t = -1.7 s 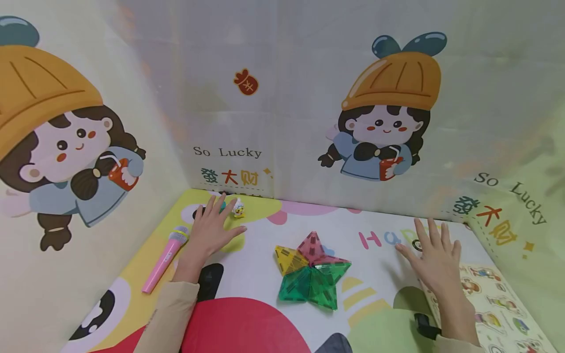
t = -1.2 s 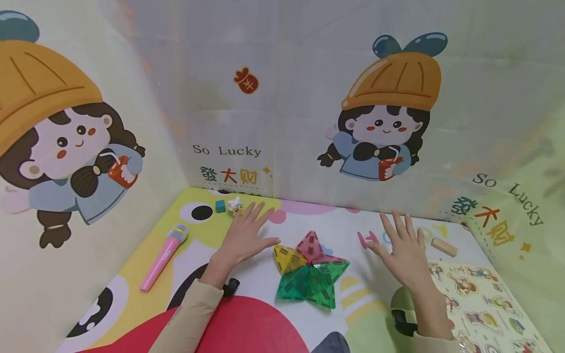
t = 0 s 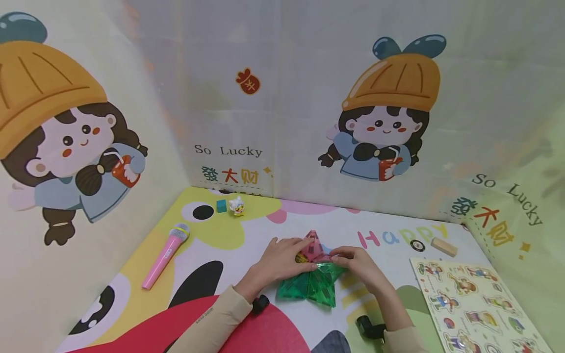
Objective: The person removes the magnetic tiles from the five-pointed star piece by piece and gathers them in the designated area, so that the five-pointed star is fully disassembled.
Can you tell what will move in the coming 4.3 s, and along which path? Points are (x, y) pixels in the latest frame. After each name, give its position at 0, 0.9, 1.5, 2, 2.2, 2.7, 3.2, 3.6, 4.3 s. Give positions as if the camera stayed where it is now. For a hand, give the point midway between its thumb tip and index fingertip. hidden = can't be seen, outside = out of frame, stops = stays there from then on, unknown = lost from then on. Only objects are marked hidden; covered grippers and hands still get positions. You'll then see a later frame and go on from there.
pink triangular magnetic tile: (317, 250) (327, 255) (334, 254) (349, 244) (354, 242) (356, 228) (359, 224) stops
left hand: (315, 255) (318, 256) (320, 266) (318, 269) stops
right hand: (332, 258) (338, 258) (346, 256) (362, 248) (364, 245) (367, 228) (377, 229) (358, 253) (343, 277)

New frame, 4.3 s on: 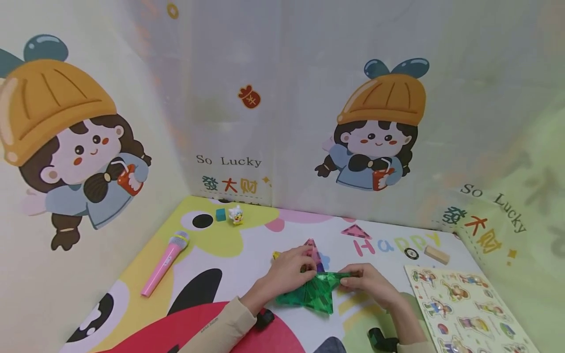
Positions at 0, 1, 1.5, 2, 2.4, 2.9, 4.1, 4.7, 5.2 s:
green triangular magnetic tile: (334, 278) (334, 277) (334, 275) (343, 261) (354, 248) (354, 245) stops
right hand: (339, 283) (341, 282) (343, 279) (355, 266) (364, 251) (366, 248) (326, 273) (324, 274) (321, 275)

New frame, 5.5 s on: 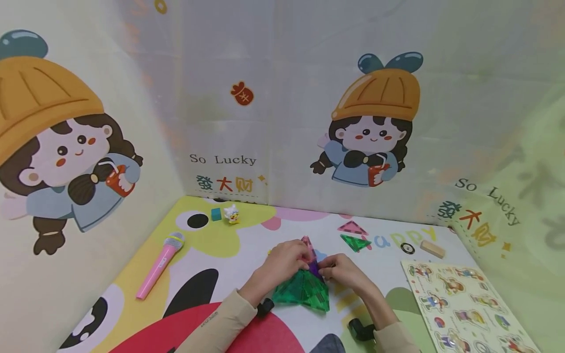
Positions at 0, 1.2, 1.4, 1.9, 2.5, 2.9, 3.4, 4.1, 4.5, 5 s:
purple triangular magnetic tile: (314, 269) (313, 269) (312, 269) (318, 262) (342, 263) (350, 262) (346, 261) (353, 258) stops
left hand: (311, 267) (316, 264) (316, 265) (314, 265) (309, 255) stops
right hand: (319, 273) (317, 276) (316, 277) (322, 277) (352, 272) (359, 271) (355, 267) (309, 252) (311, 252) (314, 249)

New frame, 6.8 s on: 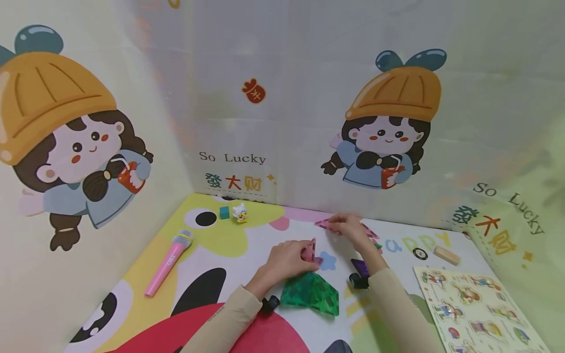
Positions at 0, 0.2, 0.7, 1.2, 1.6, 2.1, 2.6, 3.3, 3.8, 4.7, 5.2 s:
pink triangular magnetic tile: (309, 251) (309, 251) (310, 250) (310, 250) (310, 249) (312, 250) (318, 247) (322, 242) stops
right hand: (330, 224) (323, 243) (315, 261) (315, 260) (314, 260) (316, 261) (321, 254) (333, 241) (339, 235) (315, 267) (321, 265)

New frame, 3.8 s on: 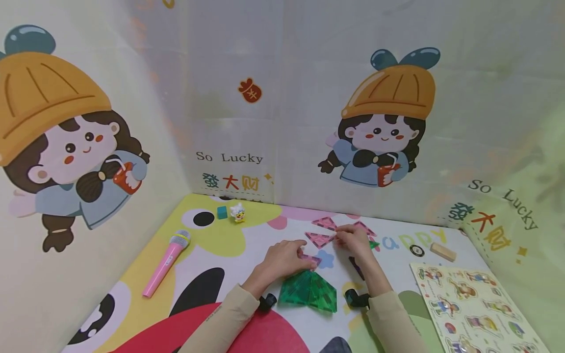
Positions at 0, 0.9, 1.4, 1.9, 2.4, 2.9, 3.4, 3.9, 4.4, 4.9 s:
pink triangular magnetic tile: (313, 261) (312, 264) (315, 256) (330, 263) (328, 264) (335, 260) stops
yellow triangular magnetic tile: hidden (289, 272) (289, 272) (288, 270) (287, 267) (285, 266) (287, 262) (287, 260) (289, 258) (292, 241)
yellow triangular magnetic tile: hidden (299, 268) (299, 268) (299, 268) (299, 268) (299, 268) (296, 268) (297, 268) (297, 268) (286, 272)
left hand: (311, 256) (305, 257) (305, 259) (302, 258) (291, 257) (287, 259) (286, 258) (286, 257) (286, 255) (283, 242)
right hand: (336, 233) (313, 265) (319, 264) (331, 255) (332, 256) (313, 261) (302, 266) (302, 271) (304, 273) (302, 277)

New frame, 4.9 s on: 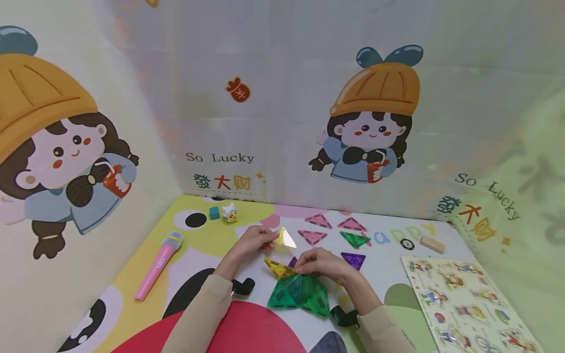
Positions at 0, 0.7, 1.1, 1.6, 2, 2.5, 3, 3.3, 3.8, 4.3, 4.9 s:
yellow triangular magnetic tile: (284, 239) (280, 217) stops
yellow triangular magnetic tile: (279, 270) (279, 268) (279, 269) (282, 270) (282, 271) (281, 271) (278, 266) (275, 252) (276, 230) stops
left hand: (276, 240) (271, 218) (269, 233) (271, 267) (273, 266) (273, 265) (268, 261) (263, 250) (267, 230) (266, 228) (281, 266)

